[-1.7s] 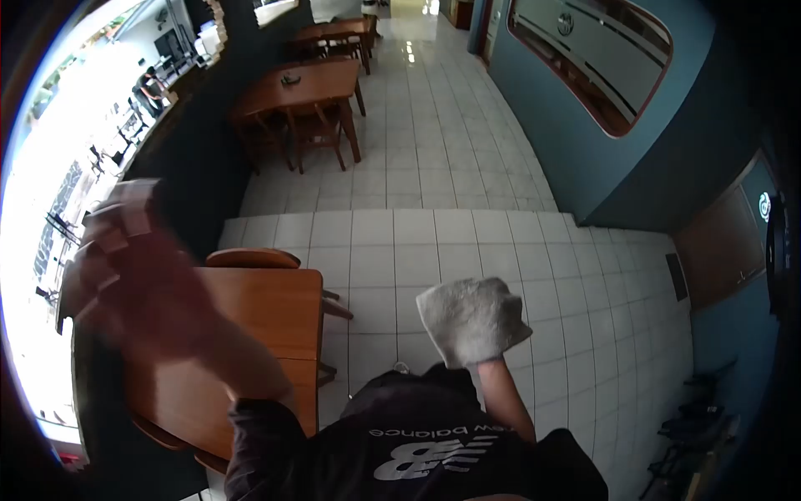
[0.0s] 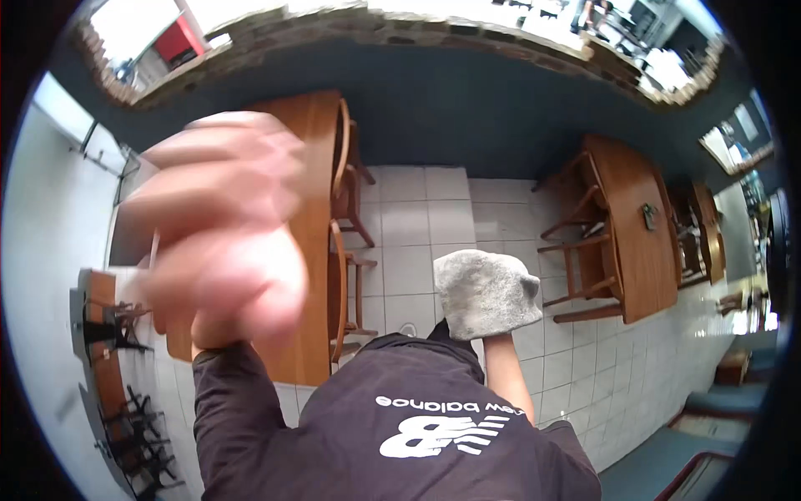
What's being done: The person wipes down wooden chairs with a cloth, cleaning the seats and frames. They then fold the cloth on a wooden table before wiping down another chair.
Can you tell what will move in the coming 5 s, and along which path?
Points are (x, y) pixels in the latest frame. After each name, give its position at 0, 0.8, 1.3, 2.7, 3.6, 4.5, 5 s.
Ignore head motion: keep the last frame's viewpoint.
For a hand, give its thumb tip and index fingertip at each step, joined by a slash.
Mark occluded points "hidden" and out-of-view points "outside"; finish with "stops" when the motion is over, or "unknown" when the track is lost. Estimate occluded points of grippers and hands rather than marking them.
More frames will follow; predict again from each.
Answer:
grey cloth: (486, 293) (392, 162) (384, 130) (371, 164) (419, 158) (440, 131) (406, 134)
wooden chair with curved backrest: (350, 175) (350, 175) (350, 175) (359, 171) (398, 160) stops
left hand: (312, 363)/(286, 336) (374, 166)/(341, 161) (319, 215)/(315, 216) (324, 162)/(312, 155) stops
right hand: (502, 273)/(486, 260) (397, 152)/(380, 156) (384, 117)/(367, 126) (352, 158)/(349, 164) (430, 144)/(417, 146) (442, 132)/(444, 122) (419, 123)/(408, 125)

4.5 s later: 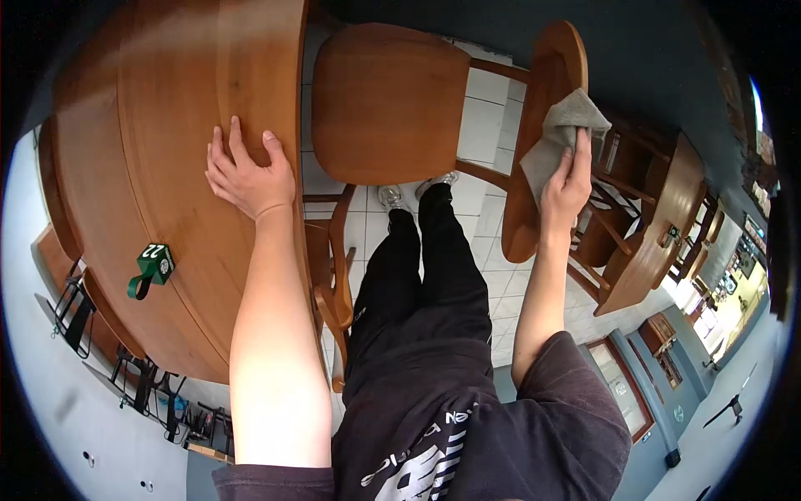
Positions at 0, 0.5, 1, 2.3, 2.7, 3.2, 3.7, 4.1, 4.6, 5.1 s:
grey cloth: (561, 140) (489, 111) (420, 95) (430, 62) (372, 49) (394, 85) (416, 77) (435, 61) (343, 63) (322, 131)
right hand: (564, 149)/(580, 126) (537, 112)/(499, 78) (420, 105)/(426, 83) (418, 48)/(437, 32) (333, 54)/(339, 26) (380, 85)/(385, 65) (409, 83)/(413, 58) (433, 47)/(452, 36) (310, 64)/(318, 46) (316, 150)/(304, 130)

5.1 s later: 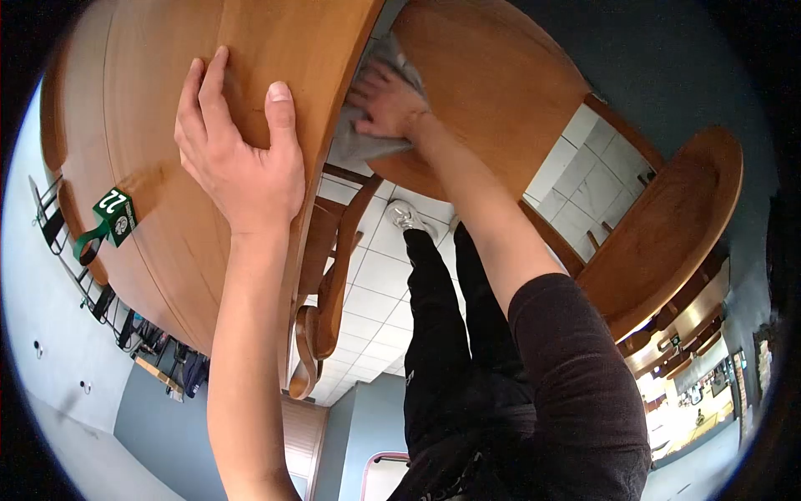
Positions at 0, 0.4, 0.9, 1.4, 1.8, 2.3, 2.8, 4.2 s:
grey cloth: (376, 100) (535, 114) (533, 104) (545, 69) (529, 133) (534, 116) (544, 111) (370, 136)
left hand: (286, 88)/(231, 50) (278, 86)/(225, 52) (269, 91)/(225, 55) (268, 92)/(219, 59) (270, 91)/(222, 57) (307, 50)/(286, 32) outside outside
right hand: (360, 122)/(353, 90) (514, 104)/(544, 85) (512, 105)/(529, 78) (547, 56)/(562, 51) (522, 116)/(557, 116) (556, 107)/(575, 125) (554, 100)/(575, 114) (369, 176)/(353, 155)

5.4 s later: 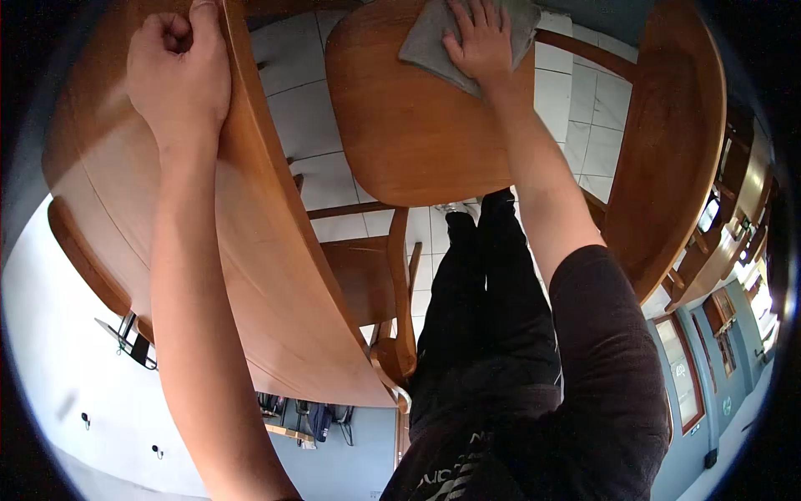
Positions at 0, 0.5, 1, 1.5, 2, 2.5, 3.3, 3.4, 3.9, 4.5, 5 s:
grey cloth: (463, 38) (468, 135) (482, 57) (495, 120) (500, 147) (506, 93) (514, 77) (513, 78) (520, 59) (525, 69) (515, 112)
left hand: outside/(184, 29) outside/(188, 34) (204, 1)/(184, 37) (194, 5)/(178, 43) (185, 11)/(173, 46) (191, 13)/(177, 47) (187, 10)/(173, 48) (187, 10)/(173, 48) (196, 10)/(183, 44) (197, 4)/(181, 46) (198, 9)/(182, 51)
right hand: (446, 32)/(455, 3) (444, 151)/(450, 116) (462, 63)/(459, 31) (472, 125)/(482, 94) (473, 162)/(507, 117) (490, 101)/(536, 72) (481, 68)/(544, 53) (481, 74)/(541, 60) (503, 66)/(542, 53) (516, 74)/(538, 76) (500, 123)/(540, 113)

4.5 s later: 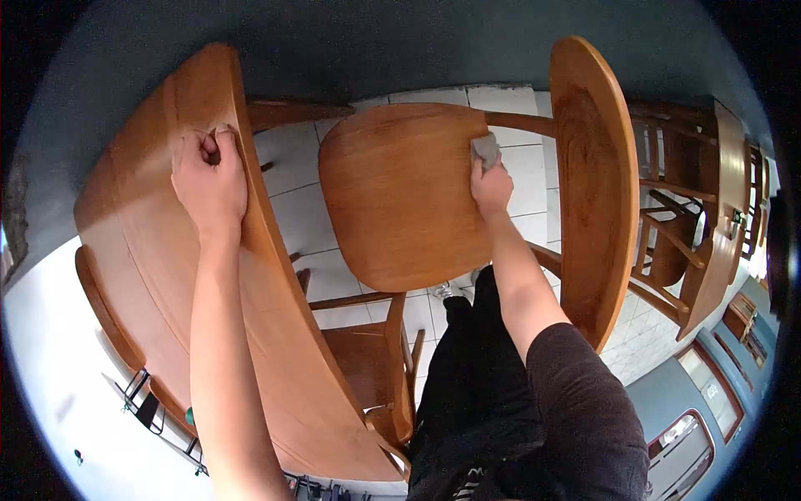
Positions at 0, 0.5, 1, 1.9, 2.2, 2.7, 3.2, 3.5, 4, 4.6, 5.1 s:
grey cloth: (486, 153) (481, 194) (461, 168) (365, 122) (358, 236) (473, 221) (480, 149) (486, 217) (336, 237) (442, 112) (328, 180)
right hand: (477, 159)/(498, 156) (469, 206)/(502, 189) (425, 178)/(447, 149) (336, 159)/(338, 132) (358, 288)/(348, 270) (437, 251)/(444, 226) (473, 157)/(494, 149) (458, 226)/(480, 206) (338, 272)/(340, 264) (440, 111)/(451, 95) (327, 230)/(324, 210)

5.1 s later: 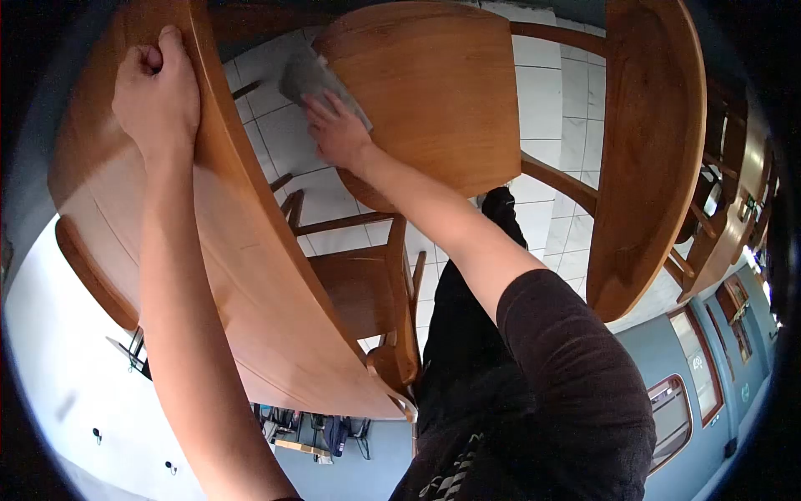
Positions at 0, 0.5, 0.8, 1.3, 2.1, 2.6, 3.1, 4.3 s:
grey cloth: (319, 90) (475, 140) (490, 87) (548, 90) (549, 23) (540, 21) (479, 68) (616, 351)
wooden chair with curved backrest: (501, 106) (501, 106) (501, 106) (501, 106) (501, 106) (501, 106) (501, 106) (458, 100)
left hand: (173, 27)/(164, 66) (175, 20)/(164, 54) (173, 21)/(163, 55) (179, 12)/(162, 59) (170, 30)/(160, 78) (175, 29)/(165, 76) (172, 29)/(163, 73) (666, 97)/(610, 72)
right hand: (318, 146)/(314, 124) (472, 179)/(479, 144) (469, 91)/(512, 85) (566, 97)/(562, 87) (570, 13)/(598, 28) (557, 16)/(582, 31) (505, 77)/(503, 72) (618, 365)/(624, 336)

